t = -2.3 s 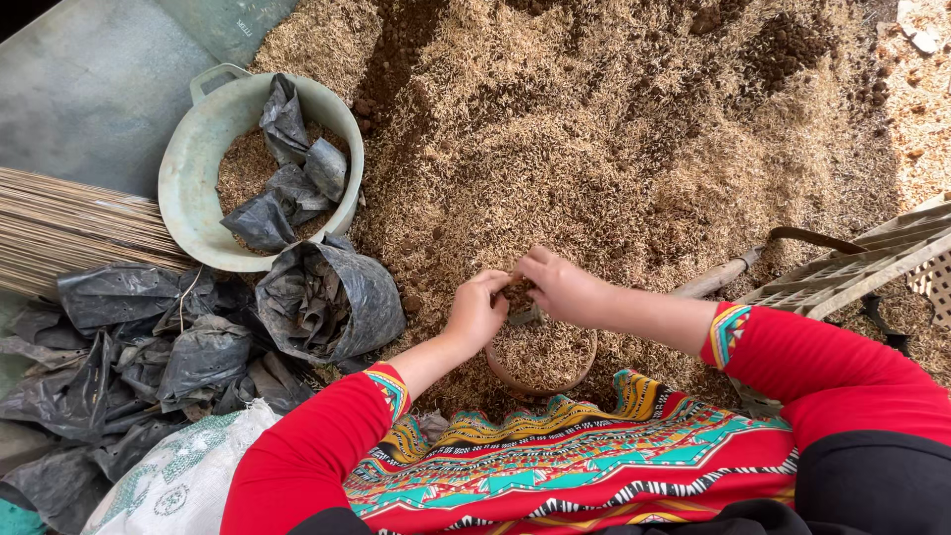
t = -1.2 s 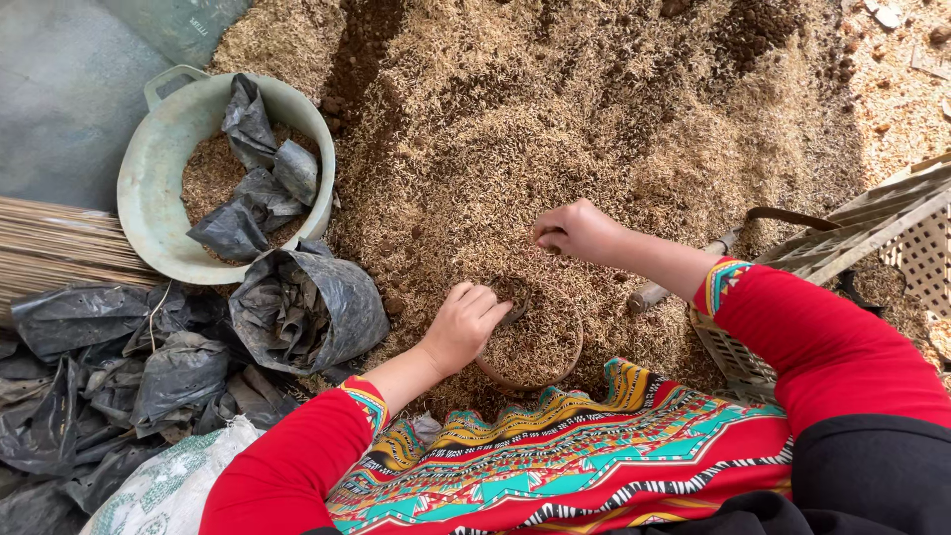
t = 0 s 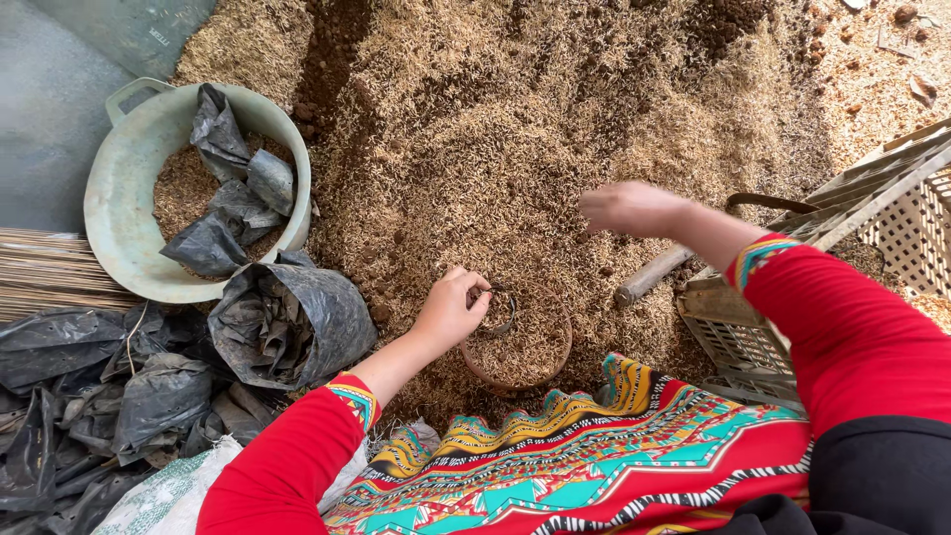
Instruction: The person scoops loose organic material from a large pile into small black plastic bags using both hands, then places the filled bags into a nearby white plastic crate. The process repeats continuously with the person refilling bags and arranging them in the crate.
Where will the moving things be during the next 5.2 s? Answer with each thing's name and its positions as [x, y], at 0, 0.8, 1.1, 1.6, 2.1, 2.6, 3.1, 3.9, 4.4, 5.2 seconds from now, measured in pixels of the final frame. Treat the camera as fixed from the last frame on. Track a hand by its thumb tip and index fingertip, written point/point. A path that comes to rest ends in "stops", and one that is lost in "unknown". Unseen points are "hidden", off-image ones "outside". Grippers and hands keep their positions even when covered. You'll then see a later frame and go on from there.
left hand: [488, 297]/[485, 294] [482, 308]/[468, 310] [483, 312]/[470, 312] [480, 313]/[469, 313] [485, 308]/[475, 297] [484, 305]/[483, 294] [490, 306]/[475, 306] [482, 320]/[467, 333] [484, 321]/[470, 337] [486, 323]/[473, 340]
right hand: [588, 229]/[589, 223] [573, 255]/[565, 239] [568, 253]/[569, 236] [528, 219]/[529, 213] [556, 220]/[539, 226] [784, 123]/[769, 87] [562, 263]/[562, 249] [602, 278]/[608, 272] [584, 251]/[587, 251] [587, 222]/[595, 232]

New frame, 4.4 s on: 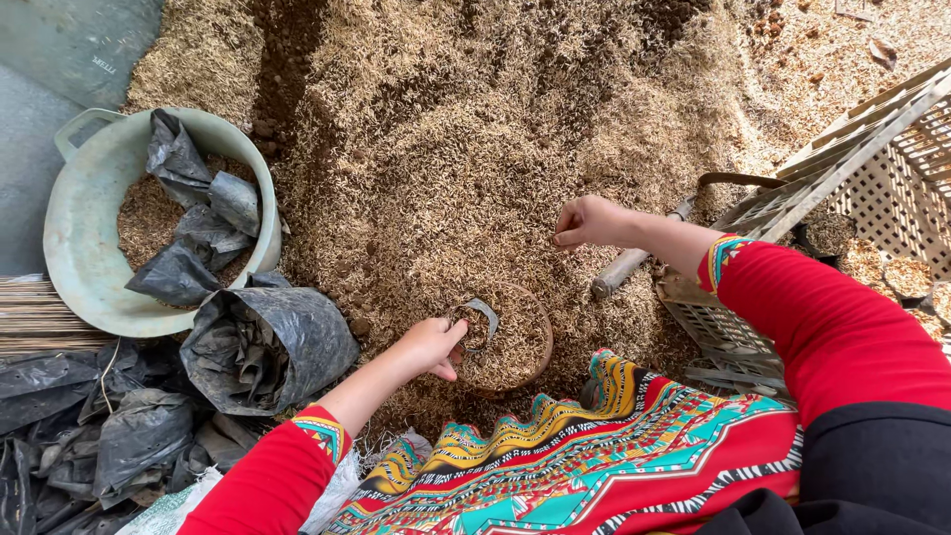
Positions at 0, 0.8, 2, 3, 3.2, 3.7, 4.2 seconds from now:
left hand: [466, 322]/[454, 339] [468, 323]/[457, 342] [469, 324]/[466, 348] [462, 323]/[462, 347] [464, 325]/[463, 347] [453, 324]/[449, 336] [449, 318]/[433, 331]
right hand: [559, 241]/[562, 241] [560, 212]/[570, 221] [680, 151]/[660, 147] [566, 231]/[554, 225] [559, 235]/[551, 223] [563, 210]/[560, 211] [566, 222]/[558, 213]

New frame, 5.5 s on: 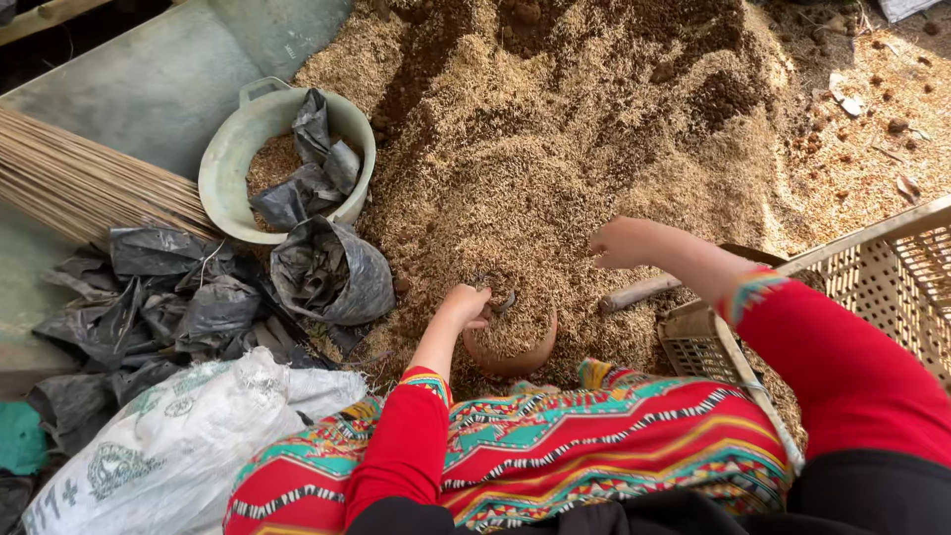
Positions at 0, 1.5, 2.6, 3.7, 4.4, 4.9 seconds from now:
small black plastic bag: [496, 300] [500, 284] [510, 279] [497, 285] [508, 282] [505, 288]
left hand: [490, 290]/[484, 304] [494, 275]/[494, 286] [492, 275]/[489, 291] [490, 280]/[493, 291] [490, 283]/[493, 299] [494, 285]/[497, 299]
right hand: [596, 265]/[596, 255] [512, 277]/[500, 269] [537, 285]/[531, 277] [519, 281]/[499, 274] [514, 269]/[506, 258] [528, 292]/[504, 279]

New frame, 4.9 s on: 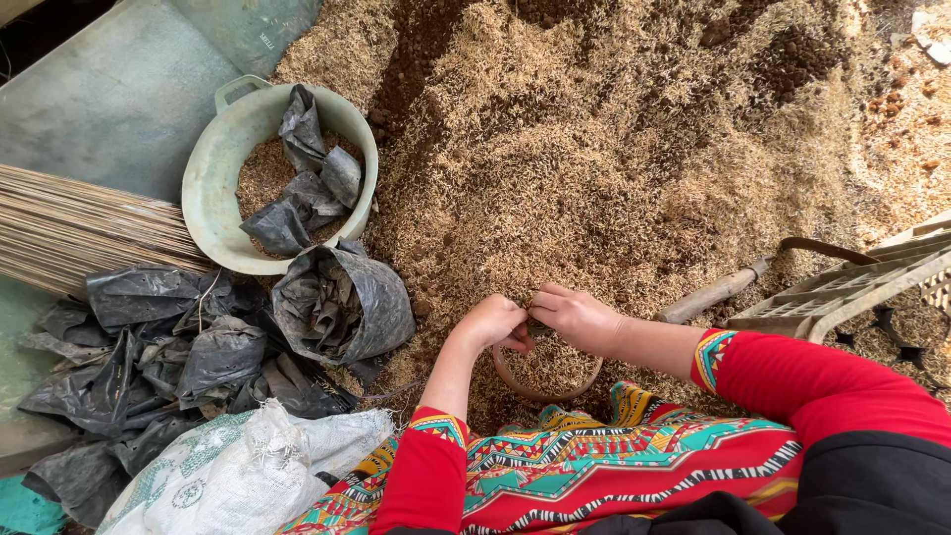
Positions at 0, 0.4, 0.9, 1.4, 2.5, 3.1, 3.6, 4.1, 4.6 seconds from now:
small black plastic bag: [535, 320] [534, 317] [536, 317] [529, 320] [531, 322] outside outside outside outside
left hand: [522, 313]/[526, 329] [520, 313]/[526, 324] [520, 311]/[514, 335] [516, 317]/[521, 328] [527, 300]/[514, 321] [506, 284]/[487, 291] [499, 334]/[481, 343] [495, 354]/[483, 354] [481, 375]/[478, 365]
right hand: [562, 325]/[533, 313] [551, 313]/[532, 309] [561, 330]/[557, 326] [553, 327]/[530, 316] [530, 300]/[542, 305] outside outside outside outside

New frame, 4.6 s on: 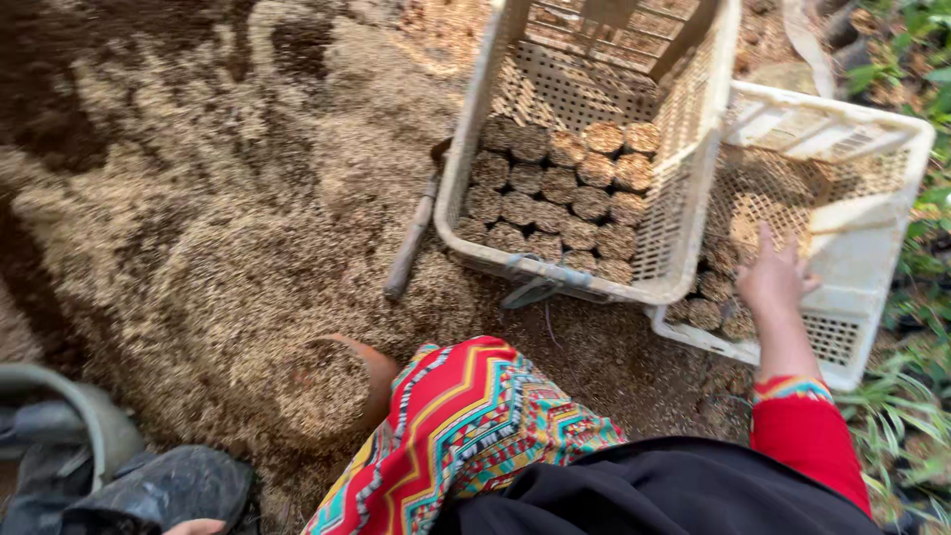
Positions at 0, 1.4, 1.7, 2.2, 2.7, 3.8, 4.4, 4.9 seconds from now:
small black plastic bag: hidden hidden hidden [75, 439] [154, 401] [183, 371] [173, 404] [198, 404]
left hand: [295, 468]/[292, 460] outside [94, 520]/outside [73, 434]/[77, 447] [152, 400]/[108, 420] [164, 407]/[156, 390] [160, 427]/[159, 401] [179, 423]/[178, 393]
right hand: [743, 255]/[760, 222] [418, 301]/[403, 305] [379, 301]/[376, 299] [56, 451]/[52, 398] [144, 386]/[142, 372] [196, 362]/[193, 348] [272, 303]/[276, 305] [317, 308]/[309, 304]

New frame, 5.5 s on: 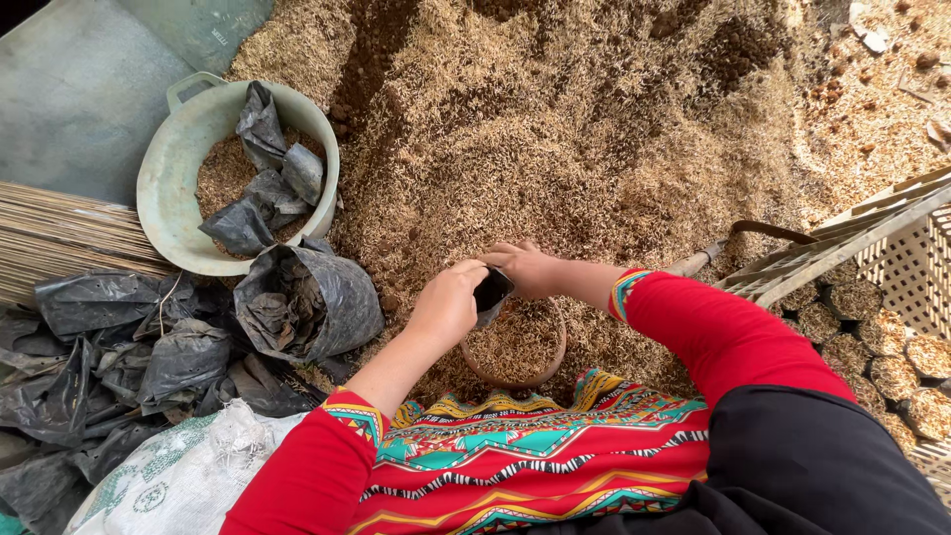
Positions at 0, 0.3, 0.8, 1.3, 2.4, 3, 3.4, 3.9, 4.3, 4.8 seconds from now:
small black plastic bag: [490, 293] [498, 303] [499, 305] [505, 290] [508, 301] [500, 299] [499, 297] [501, 299] [518, 295] [514, 298]
left hand: [464, 295]/[487, 276] [475, 301]/[495, 280] [484, 295]/[496, 285] [489, 284]/[495, 268] [483, 297]/[488, 290] [484, 294]/[488, 284] [483, 297]/[497, 279] [478, 294]/[494, 284] [492, 295]/[508, 275] [489, 298]/[506, 279]
right hand: [505, 289]/[488, 278] [530, 229]/[533, 213] [532, 259]/[531, 244] [488, 233]/[486, 234] [484, 268]/[489, 252] [504, 292]/[488, 258] [503, 294]/[499, 286] [516, 195]/[517, 165] [497, 260]/[480, 229] [507, 243]/[489, 217]

